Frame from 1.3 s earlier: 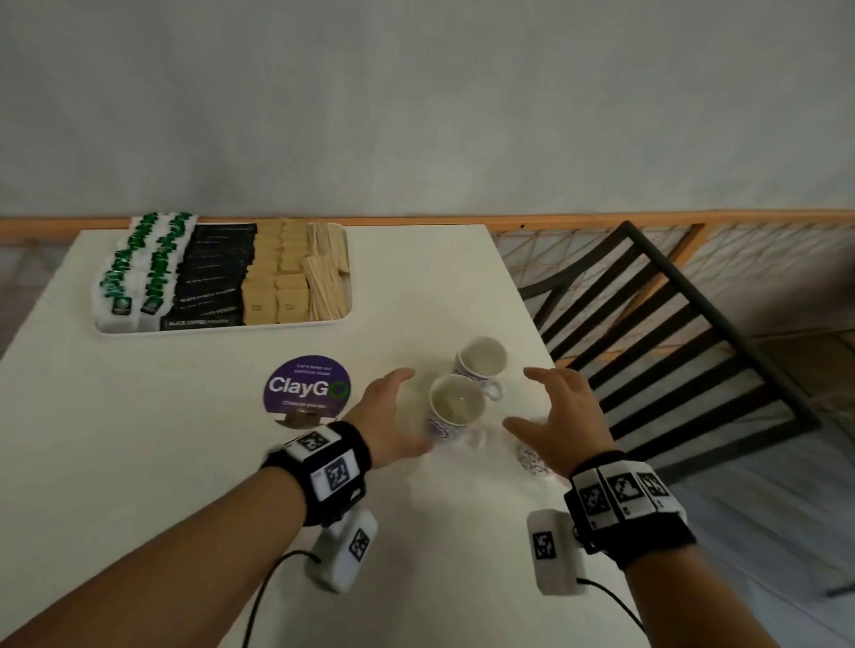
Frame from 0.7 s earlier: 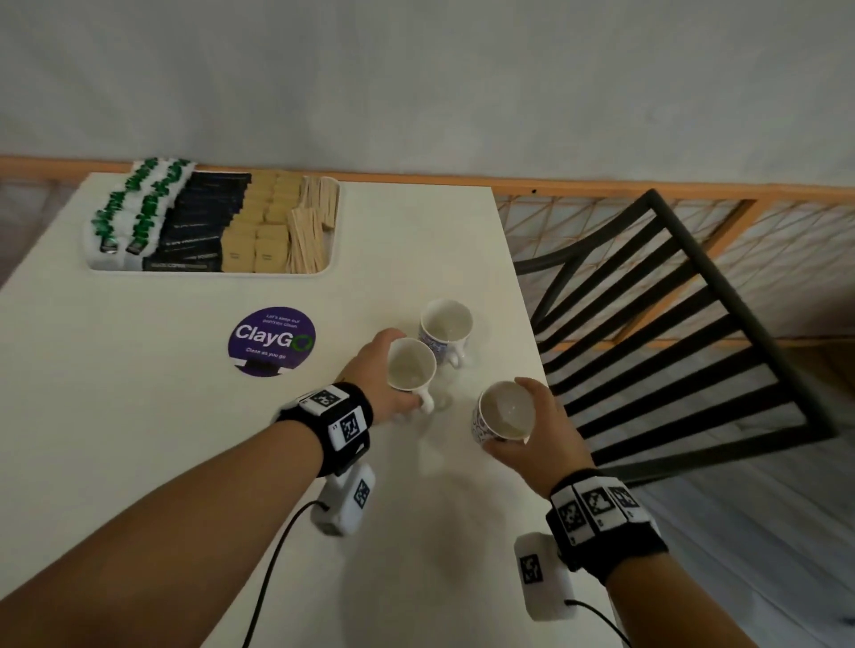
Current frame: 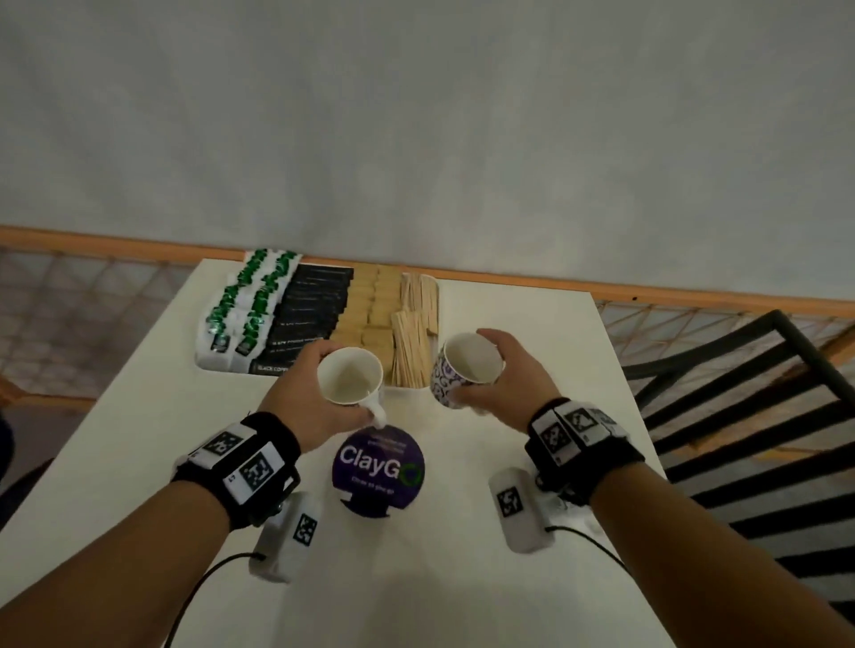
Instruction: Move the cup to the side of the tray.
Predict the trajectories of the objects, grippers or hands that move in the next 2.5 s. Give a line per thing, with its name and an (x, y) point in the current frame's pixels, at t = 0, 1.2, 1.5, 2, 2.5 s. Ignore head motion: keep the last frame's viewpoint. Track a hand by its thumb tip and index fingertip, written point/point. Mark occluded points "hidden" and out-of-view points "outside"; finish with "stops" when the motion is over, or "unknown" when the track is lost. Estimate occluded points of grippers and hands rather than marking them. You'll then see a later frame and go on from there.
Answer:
white cup with purple pattern: (350, 382) (396, 315) (413, 316) (474, 309) (471, 310)
white cup with blue floral pattern: (466, 369) (461, 281) stops
left hand: (376, 414)/(345, 350) (415, 344)/(398, 295) (434, 344)/(415, 297) (493, 335)/(471, 297) (492, 334)/(464, 296)
right hand: (452, 389)/(477, 331) (470, 297)/(492, 276) (476, 293)/(491, 281) (493, 275)/(488, 277) (478, 290)/(479, 292)

